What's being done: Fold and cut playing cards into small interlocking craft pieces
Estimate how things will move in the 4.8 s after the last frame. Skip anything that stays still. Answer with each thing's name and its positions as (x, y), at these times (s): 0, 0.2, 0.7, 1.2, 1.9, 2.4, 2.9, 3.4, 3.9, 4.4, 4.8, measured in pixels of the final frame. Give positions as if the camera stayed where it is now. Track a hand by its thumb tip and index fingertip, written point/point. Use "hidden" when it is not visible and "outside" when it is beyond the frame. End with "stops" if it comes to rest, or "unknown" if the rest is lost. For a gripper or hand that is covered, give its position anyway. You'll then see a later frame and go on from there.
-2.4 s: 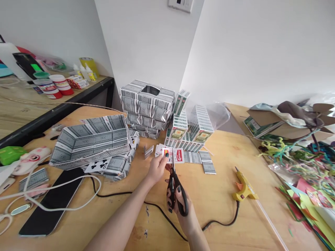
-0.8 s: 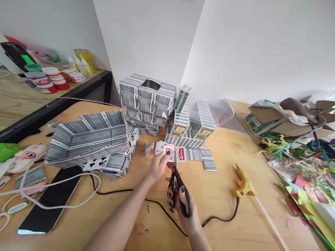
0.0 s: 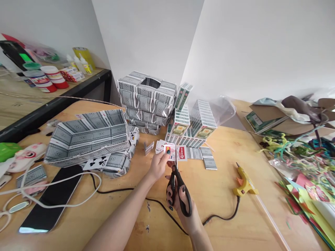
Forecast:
playing card half with colorful picture: (170, 151) (170, 152) (170, 151) (169, 151) (169, 151) (169, 152) (169, 151) (169, 157) stops
left hand: (169, 154)/(170, 162) (170, 154)/(171, 161) (169, 154)/(171, 162) (170, 154)/(171, 162) (171, 155)/(172, 163) (171, 154)/(171, 162) (171, 154)/(172, 162) (169, 152)/(172, 155) (169, 153)/(170, 158) stops
right hand: (181, 187)/(171, 177) (181, 186)/(171, 177) (178, 186)/(171, 177) (177, 186)/(170, 179) (177, 185)/(171, 179) (177, 185)/(171, 180) stops

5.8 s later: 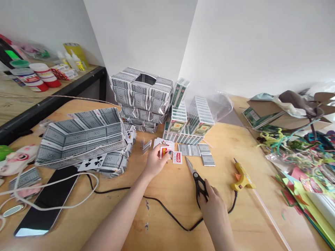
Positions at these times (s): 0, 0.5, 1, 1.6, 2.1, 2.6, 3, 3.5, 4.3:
black-handled scissors: (197, 178) (206, 185) stops
playing card half with red logo: (177, 158) (177, 158) (173, 157) (178, 158) (177, 156) (177, 157) (173, 161) (179, 154) (171, 154)
playing card half with colorful picture: (165, 152) (167, 151) (165, 154) (167, 158) (168, 165) stops
left hand: (170, 154)/(169, 150) (169, 151)/(169, 150) (170, 153)/(170, 154) (164, 150)/(163, 156) (167, 156)/(168, 158) (167, 153)/(168, 152) (171, 155)/(171, 158) (165, 151)/(165, 151) (170, 159)/(173, 147)
right hand: (204, 193)/(205, 180) (181, 163)/(180, 159) (174, 156)/(172, 156) (179, 154)/(178, 160) (177, 158)/(179, 150) (180, 156)/(178, 156) (177, 156)/(175, 159) (186, 152)/(183, 154) (176, 155)/(177, 152)

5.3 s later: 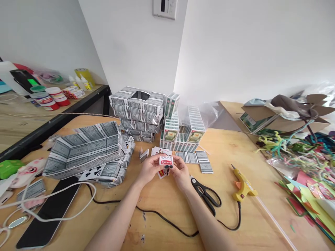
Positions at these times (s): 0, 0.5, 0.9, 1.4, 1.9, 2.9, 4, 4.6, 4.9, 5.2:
left hand: (167, 166)/(167, 157) (166, 164)/(166, 157) (164, 166)/(165, 160) (164, 163)/(166, 155) stops
right hand: (171, 165)/(172, 159) (169, 167)/(171, 159) (167, 169)/(169, 163) (169, 164)/(169, 162) (166, 166)/(167, 163) (166, 166)/(163, 167) (164, 167)/(163, 168) (169, 168)/(167, 159) stops

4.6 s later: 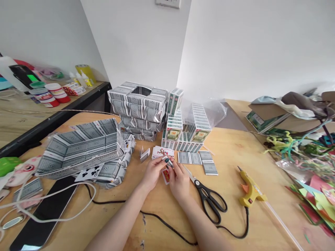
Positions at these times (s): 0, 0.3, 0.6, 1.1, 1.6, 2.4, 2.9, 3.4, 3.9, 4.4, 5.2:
right hand: (171, 169)/(169, 159) (171, 169)/(169, 159) (171, 169)/(168, 159) (169, 169)/(167, 163) (170, 169)/(170, 163) (169, 170)/(165, 170) (166, 173)/(165, 172) (166, 172)/(167, 171) (166, 170)/(164, 170) (166, 171)/(163, 173) (165, 171)/(163, 173)

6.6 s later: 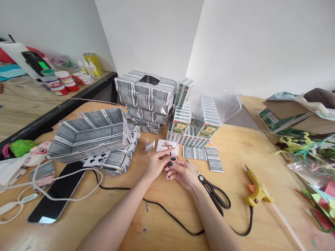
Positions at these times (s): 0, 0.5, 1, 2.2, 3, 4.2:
left hand: (174, 157)/(174, 150) (174, 157)/(174, 159) (174, 158)/(175, 154) (172, 161)/(177, 155) (172, 159)/(175, 153) (172, 155)/(173, 154)

